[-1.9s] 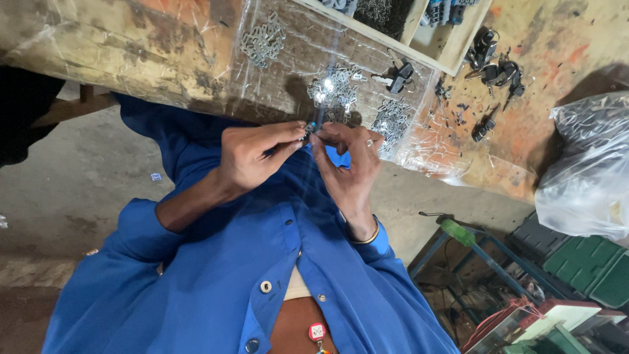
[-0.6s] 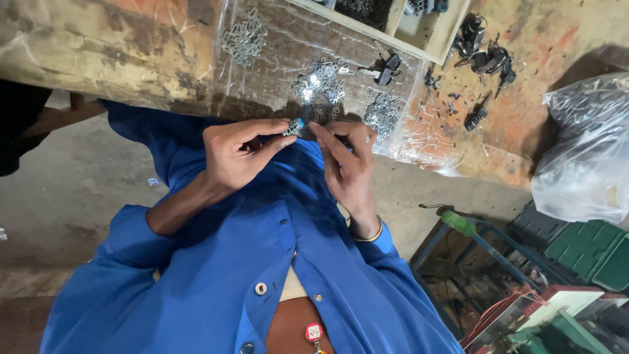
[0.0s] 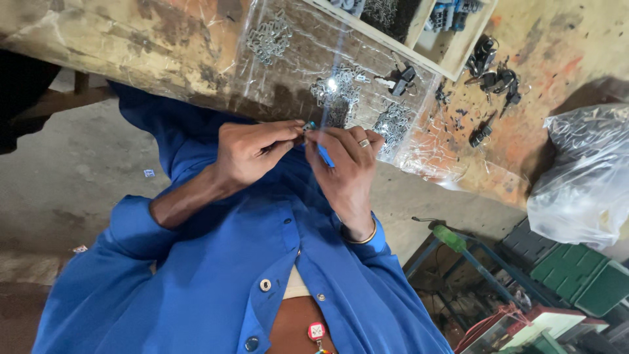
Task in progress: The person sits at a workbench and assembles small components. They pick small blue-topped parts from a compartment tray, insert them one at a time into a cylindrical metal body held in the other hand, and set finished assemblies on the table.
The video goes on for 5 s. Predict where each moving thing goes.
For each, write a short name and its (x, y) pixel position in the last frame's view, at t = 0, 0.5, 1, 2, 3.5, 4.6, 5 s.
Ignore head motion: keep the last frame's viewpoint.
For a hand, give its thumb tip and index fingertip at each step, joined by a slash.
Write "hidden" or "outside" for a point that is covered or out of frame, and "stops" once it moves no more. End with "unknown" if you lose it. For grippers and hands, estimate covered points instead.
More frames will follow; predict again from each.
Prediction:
blue-topped lock cylinder: (307, 128) (244, 103) (251, 107) (306, 133) stops
left hand: (295, 138)/(296, 128) (240, 117)/(229, 103) (247, 120)/(237, 107) (293, 145)/(294, 140) (303, 146)/(299, 131) stops
right hand: (308, 142)/(315, 129) (268, 102)/(280, 78) (273, 123)/(280, 105) (304, 147)/(317, 139) (352, 140)/(365, 131) (345, 157)/(349, 155) (321, 154)/(324, 149)

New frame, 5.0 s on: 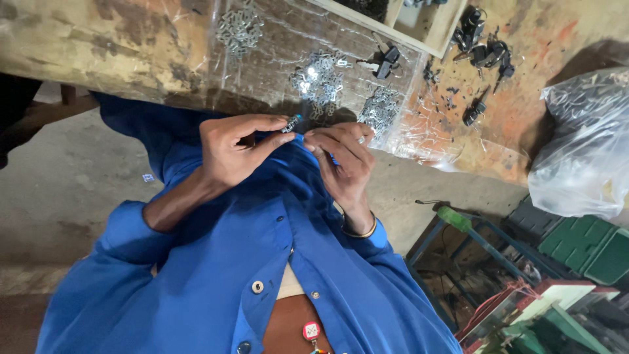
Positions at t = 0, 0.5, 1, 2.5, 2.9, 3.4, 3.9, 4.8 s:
blue-topped lock cylinder: (292, 124) (293, 124) (295, 123) (302, 127) (303, 125) (349, 225) hidden hidden
black-headed key set: (385, 62) (385, 62) (385, 62) (338, 122) (338, 125) hidden hidden hidden
left hand: (286, 136)/(279, 120) (285, 138)/(282, 122) (287, 137)/(285, 126) (294, 130)/(295, 115) (298, 130)/(299, 114) (308, 156)/(301, 136) (319, 149)/(319, 134) outside
right hand: (308, 145)/(311, 139) (299, 141)/(339, 116) (299, 138)/(322, 124) (336, 130)/(345, 112) (338, 131)/(347, 115) (370, 173)/(360, 168) (466, 59)/(479, 43) (394, 73)/(412, 59)

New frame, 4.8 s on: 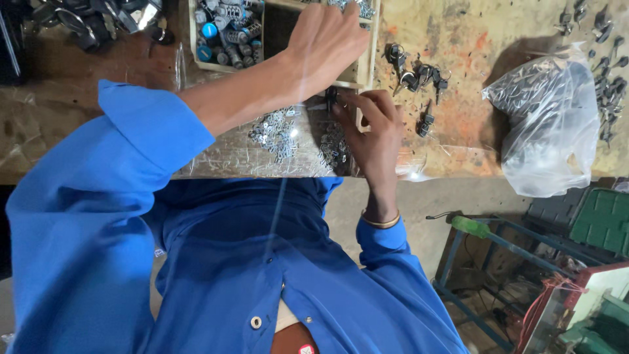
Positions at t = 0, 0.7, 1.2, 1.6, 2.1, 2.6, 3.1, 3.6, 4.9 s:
blue-topped lock cylinder: hidden (282, 0) (274, 17) (273, 8) (275, 8) (276, 11) (277, 2) (278, 7) (278, 11)
left hand: (331, 49)/(335, 44) (280, 8)/outside (275, 31)/(275, 4) (272, 21)/outside (276, 23)/outside (278, 25)/(272, 4) (275, 16)/outside (277, 23)/(271, 1) (278, 26)/(270, 4)
right hand: (336, 110)/(346, 97) (305, 51)/(307, 30) (298, 26)/(295, 13) (301, 20)/outside (299, 17)/(294, 6) (299, 10)/(296, 1) (312, 30)/(312, 15) (305, 10)/outside (295, 14)/(294, 5)

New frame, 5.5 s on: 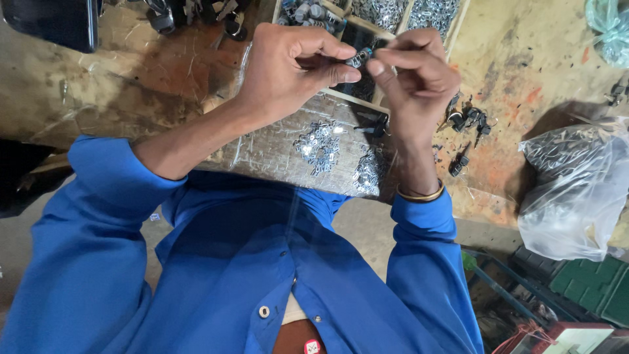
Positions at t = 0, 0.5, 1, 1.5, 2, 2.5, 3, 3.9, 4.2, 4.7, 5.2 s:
right hand: (369, 66)/(378, 58) (358, 70)/(355, 59) (373, 67)/(373, 45) (375, 62)/(377, 53) (374, 59)/(379, 48) (375, 65)/(375, 53) (368, 68)/(370, 56) (366, 69)/(367, 55) (368, 72)/(366, 54) (374, 66)/(375, 53) (367, 69)/(367, 57)

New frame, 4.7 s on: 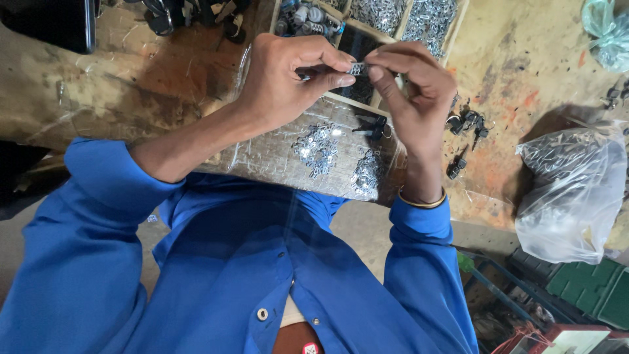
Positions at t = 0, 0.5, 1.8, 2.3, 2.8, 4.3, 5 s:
blue-topped lock cylinder: (357, 69) (353, 71) (349, 80) (284, 184) (283, 193) (267, 185) (236, 173)
left hand: (349, 76)/(345, 65) (349, 77)/(347, 67) (337, 88)/(335, 75) (276, 191)/(280, 173) (275, 204)/(274, 190) (263, 194)/(258, 184) (232, 184)/(226, 168)
right hand: (372, 71)/(373, 58) (365, 73)/(365, 62) (372, 158)/(376, 153) (305, 211)/(312, 197) (314, 207)/(316, 206) (283, 191)/(280, 177) (260, 199)/(262, 187)

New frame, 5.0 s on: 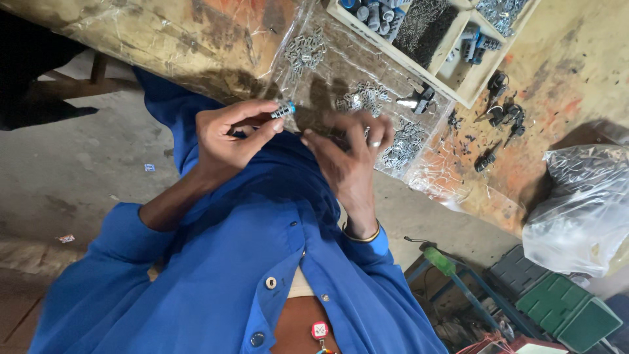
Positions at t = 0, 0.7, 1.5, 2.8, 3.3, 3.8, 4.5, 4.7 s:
blue-topped lock cylinder: (283, 111) (285, 110) (298, 120) (285, 113) (313, 125) (334, 146) (331, 143) (330, 142)
left hand: (277, 123)/(274, 104) (280, 124)/(277, 105) (290, 133)/(289, 119) (279, 126)/(274, 111) (303, 137)/(304, 120) (321, 160)/(324, 151) (322, 153)/(323, 138) (321, 152)/(323, 137)
right hand: (302, 144)/(310, 130) (301, 145)/(303, 131) (307, 132)/(320, 124) (302, 143)/(301, 131) (324, 136)/(332, 122) (335, 163)/(342, 156) (356, 168)/(393, 148) (354, 169)/(373, 156)

